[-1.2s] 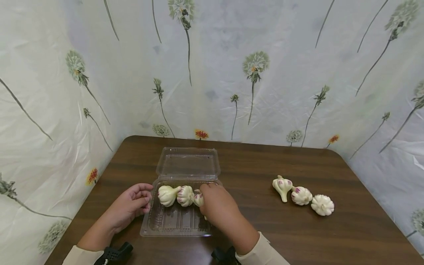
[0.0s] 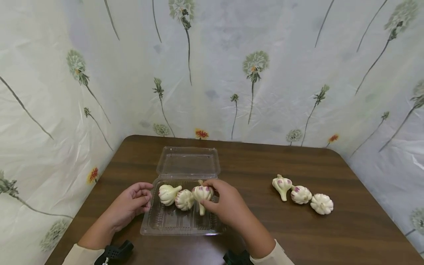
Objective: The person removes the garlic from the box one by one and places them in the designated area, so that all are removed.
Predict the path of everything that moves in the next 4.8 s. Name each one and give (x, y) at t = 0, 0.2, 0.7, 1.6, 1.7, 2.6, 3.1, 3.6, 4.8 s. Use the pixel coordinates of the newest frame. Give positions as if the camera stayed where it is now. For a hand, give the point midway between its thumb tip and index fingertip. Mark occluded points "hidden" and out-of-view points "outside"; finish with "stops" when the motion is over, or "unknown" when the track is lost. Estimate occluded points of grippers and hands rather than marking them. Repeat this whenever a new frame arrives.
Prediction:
purple-streaked garlic bulb with long stem: (202, 196) (203, 195) (218, 193) (243, 203) (246, 204) (263, 210) (271, 213) (276, 214) (281, 215)
right hand: (210, 190) (212, 191) (227, 190) (253, 200) (256, 200) (271, 205) (279, 207) (284, 208) (291, 203)

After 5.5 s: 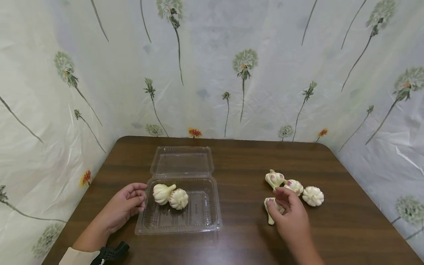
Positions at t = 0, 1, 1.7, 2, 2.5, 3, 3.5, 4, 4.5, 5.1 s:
right hand: (277, 192) (239, 194) (218, 193) (212, 190) (205, 189) (199, 186) (195, 183) (186, 186) (183, 187) (181, 191)

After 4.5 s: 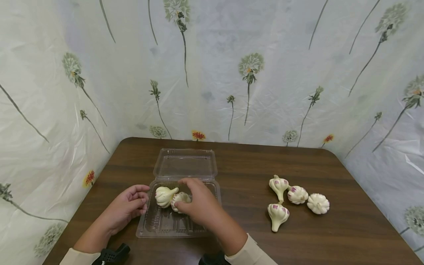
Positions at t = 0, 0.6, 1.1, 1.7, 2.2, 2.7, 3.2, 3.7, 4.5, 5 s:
round ribbed garlic bulb: (180, 202) (180, 201) (180, 202) (180, 202) (181, 202) (182, 202) (182, 200) (184, 199) (189, 190) (196, 189)
right hand: (186, 190) (184, 194) (185, 196) (186, 199) (187, 198) (189, 198) (192, 195) (192, 194) (198, 188) (205, 188)

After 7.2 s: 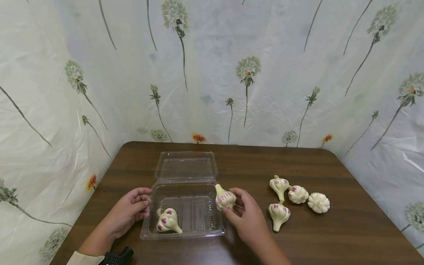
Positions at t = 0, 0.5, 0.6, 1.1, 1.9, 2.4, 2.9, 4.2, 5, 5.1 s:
round ribbed garlic bulb: (225, 199) (235, 201) (238, 200) (247, 200) (265, 202) (276, 201) (291, 205) (302, 214) (303, 217) (303, 217)
right hand: (234, 196) (243, 197) (246, 198) (255, 198) (273, 199) (284, 196) (298, 199) (308, 207) stops

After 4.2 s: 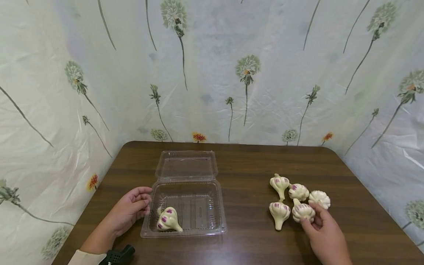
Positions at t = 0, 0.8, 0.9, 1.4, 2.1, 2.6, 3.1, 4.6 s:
right hand: (309, 205) (310, 206) (310, 206) (312, 204) (314, 201) (298, 198) (267, 202) (211, 206)

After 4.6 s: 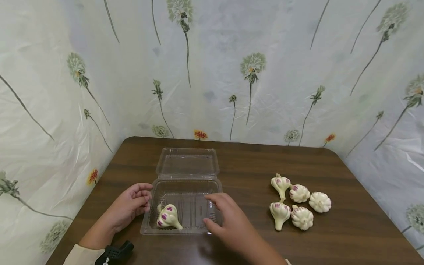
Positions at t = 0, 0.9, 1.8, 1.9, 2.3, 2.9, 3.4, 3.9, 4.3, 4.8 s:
right hand: (213, 205) (196, 203) (185, 201) (183, 202) (179, 203) (176, 206) (174, 213) (173, 213) (174, 211) (175, 210)

